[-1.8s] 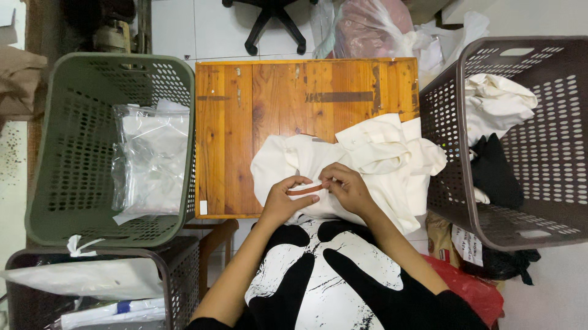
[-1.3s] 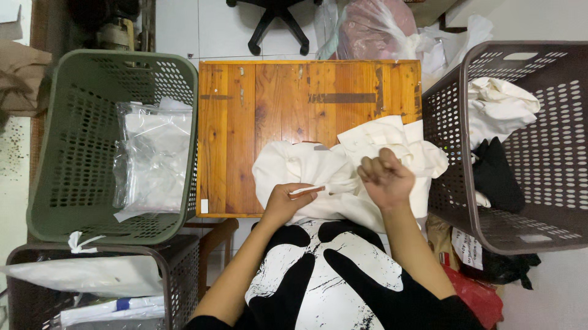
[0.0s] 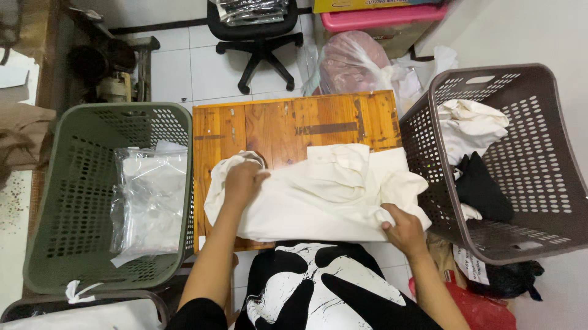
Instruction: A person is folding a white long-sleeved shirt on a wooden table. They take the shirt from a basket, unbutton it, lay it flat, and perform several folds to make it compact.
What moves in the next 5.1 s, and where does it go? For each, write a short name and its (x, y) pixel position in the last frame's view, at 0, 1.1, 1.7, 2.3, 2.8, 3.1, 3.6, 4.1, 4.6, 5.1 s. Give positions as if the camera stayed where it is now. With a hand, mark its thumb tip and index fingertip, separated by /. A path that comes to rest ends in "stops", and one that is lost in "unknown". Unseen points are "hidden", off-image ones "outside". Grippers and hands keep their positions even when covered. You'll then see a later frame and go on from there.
white long-sleeved shirt: (317, 197) (270, 62) (291, 172) (286, 176) (285, 185) (281, 182) (296, 173) (284, 134) (291, 173) (282, 150)
left hand: (264, 175)/(259, 169) outside (182, 257)/(174, 261) (225, 213)/(218, 202) (243, 324)/(242, 314) (208, 269)/(209, 277) (212, 117)/(206, 102) (204, 130)/(197, 130) (230, 151)/(224, 146) (221, 132)/(217, 131)
right hand: (381, 226)/(381, 208) (527, 59)/(553, 58) (407, 250)/(397, 226) (397, 260)/(388, 230) (385, 264)/(383, 228) (391, 199)/(392, 202) (371, 107)/(364, 91) (392, 106)/(409, 100) (371, 133)/(372, 120) (389, 104)/(385, 102)

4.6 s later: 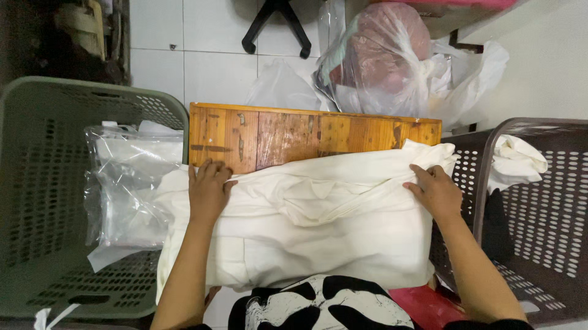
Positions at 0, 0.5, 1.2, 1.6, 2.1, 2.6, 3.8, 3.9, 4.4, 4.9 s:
white long-sleeved shirt: (308, 220) (308, 214) (308, 211) (304, 215) (310, 221) (302, 180) (304, 213) (300, 207) (297, 195) (303, 215)
left hand: (236, 182)/(228, 172) (231, 181)/(225, 176) (261, 232)/(242, 217) (256, 193)/(232, 184) (164, 166)/(164, 167) (111, 28)/(52, 15) (215, 278)/(186, 268) (213, 290)/(183, 284) (180, 291)/(176, 286) (158, 325)/(169, 310)
right hand: (409, 183)/(414, 165) (450, 171)/(444, 167) (472, 202)/(471, 192) (452, 223)/(439, 210) (460, 235)/(456, 225) (465, 108)/(488, 82) (425, 274)/(433, 266) (432, 272)/(434, 273) (420, 272)/(418, 269) (421, 275)/(412, 275)

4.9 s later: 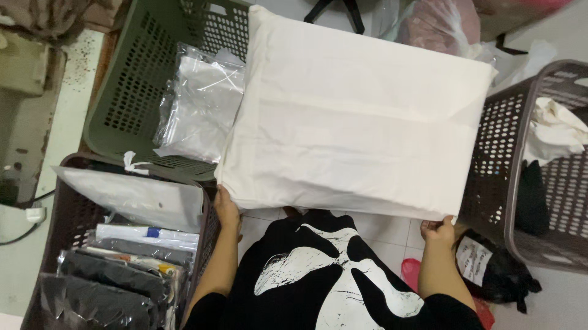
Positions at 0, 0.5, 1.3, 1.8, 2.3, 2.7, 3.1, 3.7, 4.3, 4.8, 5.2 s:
white long-sleeved shirt: (354, 124) (354, 128) (428, 4) (366, 106) (358, 117) (355, 117) (354, 119) (350, 120) (348, 117) (354, 122) (349, 121)
left hand: (220, 183)/(227, 181) (217, 145)/(212, 135) outside (236, 107)/(217, 119) (238, 147)/(218, 136) (214, 152)/(219, 153) (253, 185)/(248, 177) (247, 197)/(240, 201) (207, 174)/(208, 168) (205, 174)/(207, 166) (204, 176)/(203, 171)
right hand: (452, 212)/(442, 214) (477, 225)/(472, 217) outside (515, 178)/(510, 187) (497, 218)/(491, 213) (492, 226)/(499, 227) (480, 233)/(482, 229) (481, 242)/(487, 236) (493, 234)/(490, 225) (499, 234)/(499, 236) (483, 244)/(489, 242)

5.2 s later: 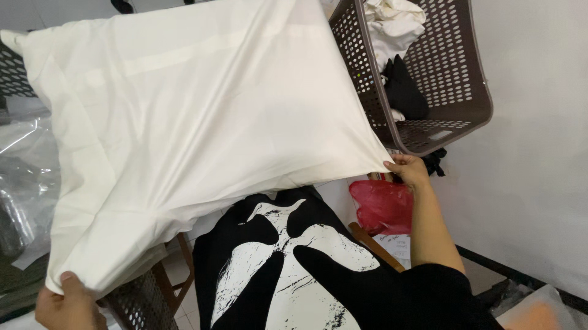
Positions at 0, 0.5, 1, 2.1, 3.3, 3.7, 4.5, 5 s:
white long-sleeved shirt: (202, 119) (215, 116) (221, 120) (206, 113) (182, 40) (192, 61) (216, 94) (212, 103)
left hand: (69, 275)/(67, 267) (69, 287)/(88, 295) (98, 280)/(110, 287) (23, 260)/(36, 260) (57, 77)/(13, 64) (162, 138)/(140, 128) (171, 219)/(163, 205) (149, 206)/(139, 193)
right hand: (384, 164)/(389, 158) (412, 150)/(413, 140) (417, 150)/(412, 148) (420, 127)/(412, 119) (304, 4)/outside (292, 90)/(286, 57) (332, 156)/(317, 139) (335, 105)/(327, 78)

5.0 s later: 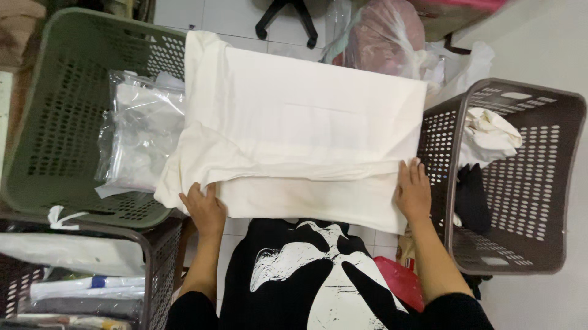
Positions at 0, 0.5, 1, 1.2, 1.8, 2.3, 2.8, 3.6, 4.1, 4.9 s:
white long-sleeved shirt: (299, 142) (300, 138) (302, 131) (298, 134) (297, 135) (289, 134) (272, 137) (248, 127) (239, 124) (247, 118)
left hand: (211, 199)/(211, 186) (180, 143)/(195, 136) (262, 157)/(259, 139) (257, 189)/(252, 169) (173, 180)/(159, 186) (155, 167)/(146, 174) (160, 171)/(155, 168) (146, 175)/(153, 173) (137, 175)/(156, 176) (146, 175)/(146, 177)
right hand: (399, 188)/(402, 163) (415, 164)/(417, 158) (377, 183)/(388, 164) (378, 199)/(395, 187) (400, 208)/(413, 195) (415, 201)/(423, 206) (347, 164)/(356, 153) (204, 98)/(195, 88) (239, 43)/(234, 4) (211, 90)/(208, 83)

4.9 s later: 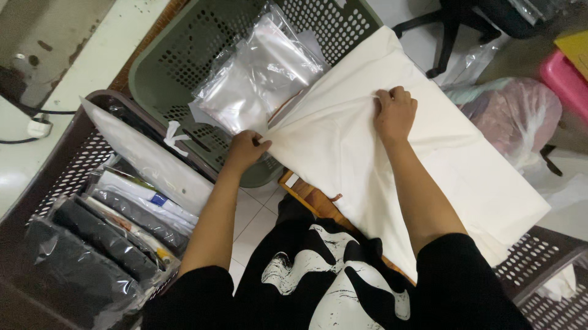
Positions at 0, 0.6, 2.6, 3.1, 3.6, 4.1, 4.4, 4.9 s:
white long-sleeved shirt: (400, 156) (398, 168) (391, 163) (388, 159) (385, 136) (388, 141) (387, 145) (396, 164)
left hand: (270, 144)/(262, 141) (259, 140)/(257, 139) (247, 143)/(233, 137) (257, 140)/(257, 135) (260, 136)/(258, 131) (257, 140)/(256, 138) stops
right hand: (377, 102)/(379, 94) (398, 214)/(412, 196) (435, 310)/(446, 303) (492, 127)/(491, 109) (439, 80)/(425, 63) (476, 107)/(476, 98) (494, 131)/(499, 121) (534, 204)/(528, 187)

